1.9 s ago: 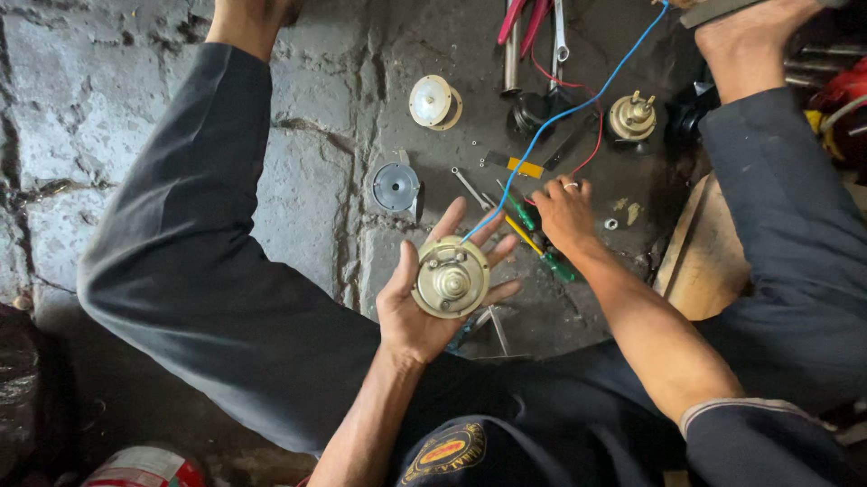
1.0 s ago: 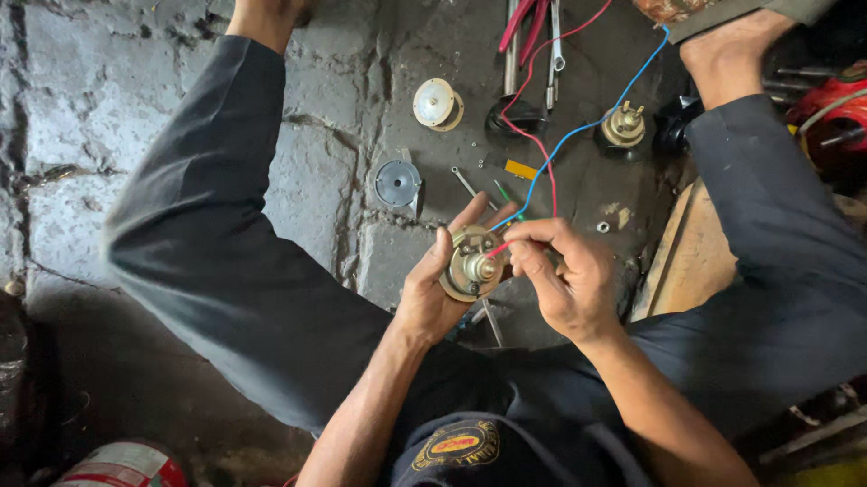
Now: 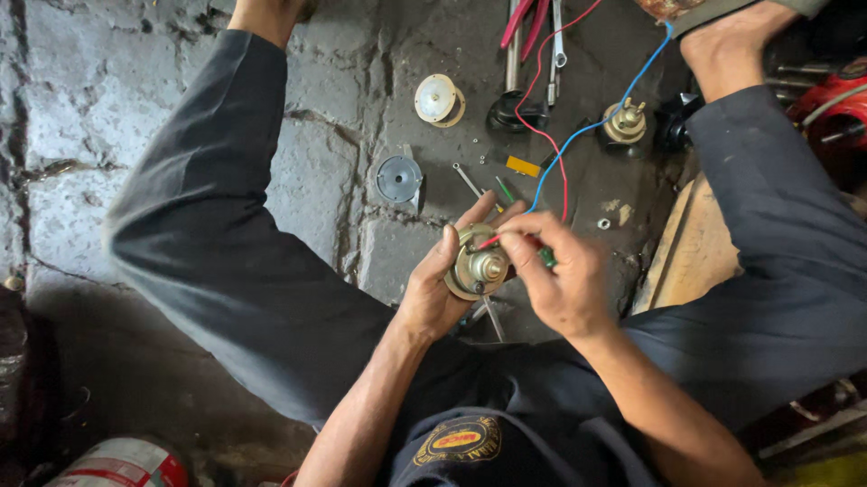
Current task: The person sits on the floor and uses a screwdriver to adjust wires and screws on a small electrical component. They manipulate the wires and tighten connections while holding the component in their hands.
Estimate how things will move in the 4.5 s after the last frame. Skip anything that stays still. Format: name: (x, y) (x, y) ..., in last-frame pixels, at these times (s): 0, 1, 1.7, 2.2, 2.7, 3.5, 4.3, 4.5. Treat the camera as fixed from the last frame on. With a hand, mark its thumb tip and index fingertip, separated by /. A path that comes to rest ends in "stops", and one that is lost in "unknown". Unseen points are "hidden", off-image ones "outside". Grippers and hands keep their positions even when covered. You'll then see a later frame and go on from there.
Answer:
red wire: (550, 138) (551, 143) (554, 145) (552, 144) (555, 142) (555, 149) (554, 153) (546, 158)
right hand: (508, 235)/(506, 229) (513, 232)/(505, 231) (511, 231)/(507, 228) (526, 228)/(518, 226) (523, 230)/(515, 229) (513, 239)/(508, 238) (544, 248)/(531, 249) (540, 250)/(530, 247)

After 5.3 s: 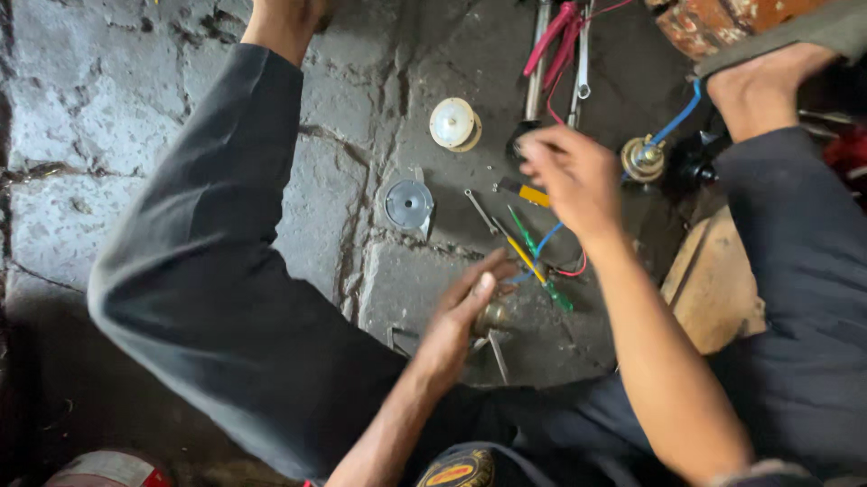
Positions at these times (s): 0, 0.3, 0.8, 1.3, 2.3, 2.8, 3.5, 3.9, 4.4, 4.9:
round brass horn body: (490, 311) (486, 308) (472, 281) (506, 285) (509, 319) (518, 297) (585, 332) (582, 334) (568, 325) (560, 321)
shiny metal diaphragm disc: (451, 122) (451, 122) (451, 122) (451, 122) (456, 128) (512, 133) (599, 340) (594, 339) (577, 333) (568, 330)
blue wire: (626, 173) (595, 154) (585, 146) (573, 146) (595, 160) (573, 165) (626, 187) (630, 186) (620, 179) (617, 181)
left hand: (488, 277)/(503, 252) (489, 285)/(498, 261) (501, 274)/(491, 259) (467, 256)/(498, 245) (494, 283)/(517, 290) (486, 260)/(534, 268) (578, 301)/(606, 297) (574, 298)/(609, 294) (552, 287)/(593, 281) (522, 281)/(578, 285)
right hand: (534, 149)/(527, 145) (467, 110)/(485, 104) (465, 267)/(471, 230) (537, 297)/(542, 251) (456, 160)/(439, 89) (507, 193)/(517, 84) (570, 376)/(632, 295) (559, 380)/(625, 291) (548, 374)/(608, 276) (538, 367)/(594, 274)

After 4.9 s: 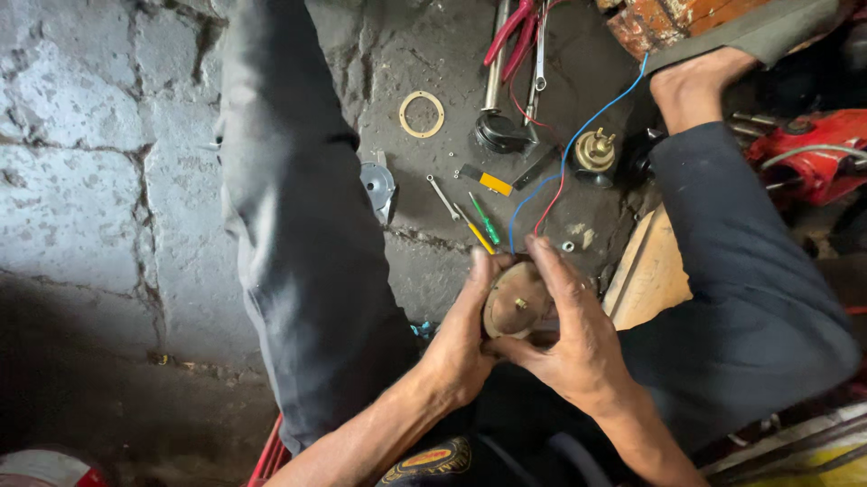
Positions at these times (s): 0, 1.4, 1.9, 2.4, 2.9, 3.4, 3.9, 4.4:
round brass horn body: (512, 295) (502, 321) (495, 329) stops
shiny metal diaphragm disc: (519, 302) (500, 337) (495, 344) (496, 347) stops
blue wire: (565, 160) (583, 163) (582, 177) (587, 183) stops
left hand: (476, 255)/(530, 262) (473, 302)/(519, 244) (476, 300)/(519, 253) (476, 302)/(523, 254) (477, 304)/(523, 255) (477, 303)/(524, 256) (479, 311)/(522, 258) (479, 314)/(523, 260)
right hand: (492, 340)/(541, 244) (589, 268)/(581, 254) (585, 312)/(581, 305) (574, 308)/(572, 306) (571, 310)/(567, 305) stops

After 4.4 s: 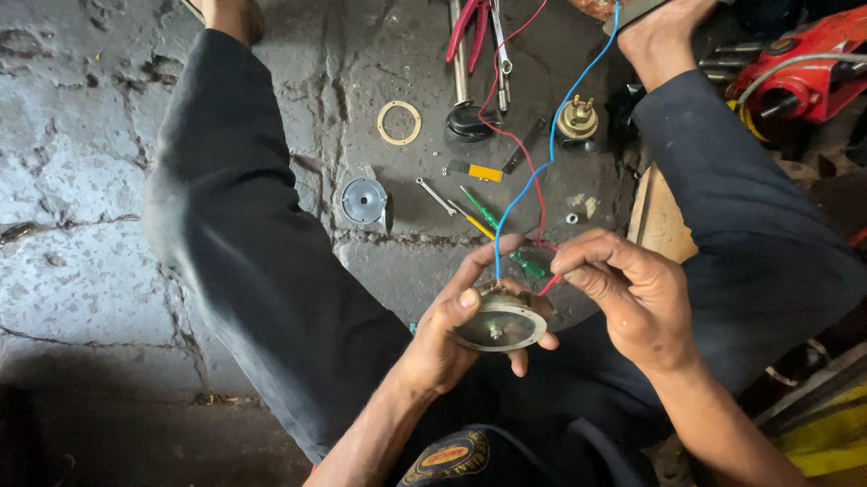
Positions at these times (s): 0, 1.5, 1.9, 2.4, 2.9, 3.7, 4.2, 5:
round brass horn body: (499, 311) (500, 314) (501, 313) (502, 312) (499, 309) (477, 291) (436, 269) (435, 272)
shiny metal diaphragm disc: (497, 327) (499, 329) (500, 329) (501, 329) (496, 323) (451, 289) (427, 271) (425, 275)
red wire: (522, 145) (521, 144) (523, 143) (522, 143) (549, 126) stops
blue wire: (551, 149) (554, 153) (555, 153) (555, 152) (548, 149) (557, 153) (522, 126) (512, 124)
small green screwdriver: (481, 208) (481, 208) (481, 208) (481, 208) (481, 208) (481, 208) (481, 208) (465, 216)
left hand: (471, 294)/(515, 236) (471, 294)/(517, 238) (473, 294)/(518, 237) (473, 292)/(520, 237) (473, 292)/(506, 232) (485, 304)/(480, 238) (445, 264)/(448, 216) (443, 267)/(444, 207)
right hand: (569, 268)/(563, 265) (566, 275)/(560, 270) (567, 274)/(561, 269) (569, 273)/(562, 269) (540, 312)/(545, 280) (480, 290)/(483, 286) (482, 217)/(497, 216) (473, 219)/(479, 203)

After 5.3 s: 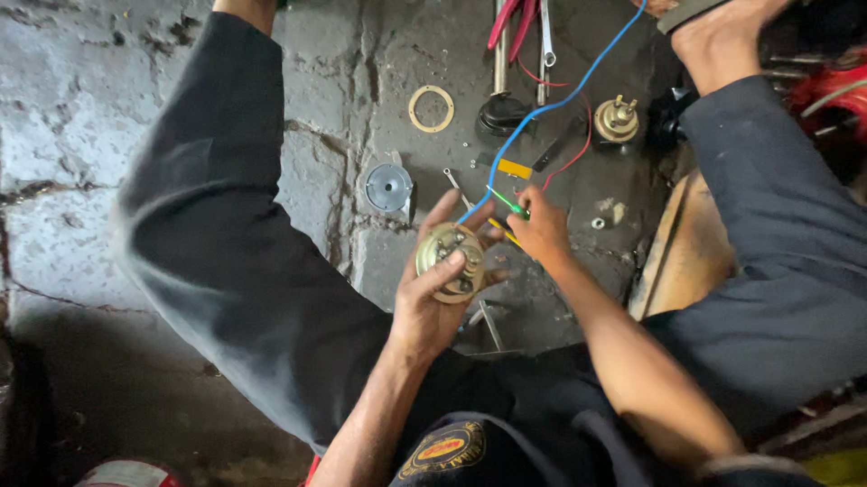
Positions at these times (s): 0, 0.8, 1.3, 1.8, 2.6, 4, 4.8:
round brass horn body: (450, 264) (411, 288) (419, 291) (423, 293) (402, 283) (466, 277) (469, 284)
shiny metal diaphragm disc: (439, 264) (390, 284) (398, 287) (404, 287) (386, 277) (453, 275) (455, 281)
red wire: (588, 115) (588, 115) (588, 115) (588, 115) (588, 115) (512, 129) (520, 129)
blue wire: (546, 108) (500, 156) (512, 161) (520, 166) (525, 147) (585, 142) (595, 148)
small green screwdriver: (511, 206) (488, 359) (500, 365) (496, 369) (563, 271) (581, 298) (569, 296)
left hand: (458, 257)/(457, 194) (433, 290)/(418, 218) (446, 296)/(431, 225) (449, 298)/(435, 232) (428, 286)/(414, 220) (498, 292)/(473, 214) (504, 296)/(479, 214)
right hand: (502, 210)/(514, 189) (498, 353)/(496, 324) (502, 351)/(491, 324) (498, 365)/(496, 326) (550, 262)/(549, 246) (530, 262)/(526, 250) (520, 277)/(497, 275)

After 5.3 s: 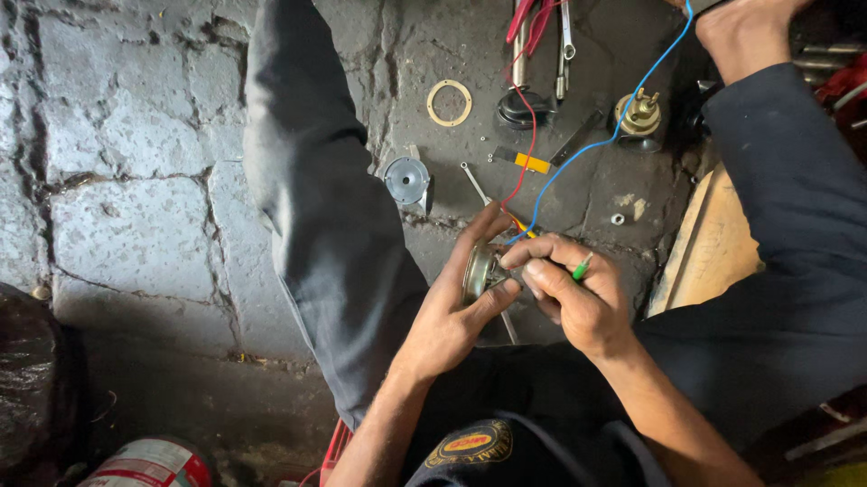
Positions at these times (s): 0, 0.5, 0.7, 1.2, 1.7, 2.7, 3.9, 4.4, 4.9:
round brass horn body: (484, 273) (485, 276) (482, 276) (483, 278) (482, 277) (458, 267) (456, 270) stops
shiny metal diaphragm disc: (470, 271) (471, 274) (469, 275) (470, 277) (469, 275) (445, 265) (443, 268) stops
red wire: (534, 122) (538, 123) (536, 123) (538, 127) (532, 129) (523, 136) stops
blue wire: (614, 137) (616, 140) (613, 138) (615, 139) (610, 139) (582, 125) (570, 132) (570, 132) (572, 144)
small green screwdriver: (578, 272) (575, 274) (574, 275) (573, 274) (569, 271) (596, 246) (530, 310) (527, 309) (522, 310)
left hand: (516, 288)/(495, 206) (517, 293)/(501, 216) (517, 291)/(504, 248) (517, 291)/(496, 254) (516, 287)/(492, 252) (491, 266)/(470, 242) (487, 271)/(465, 244) (488, 272)/(466, 246) (488, 278)/(468, 253)
right hand: (535, 266)/(511, 265) (533, 269)/(511, 268) (532, 269)/(510, 268) (529, 267)/(510, 268) (527, 265)/(510, 265) (578, 242)/(567, 218) (545, 330)/(535, 303) (552, 327)/(533, 305) (531, 324)/(528, 304)

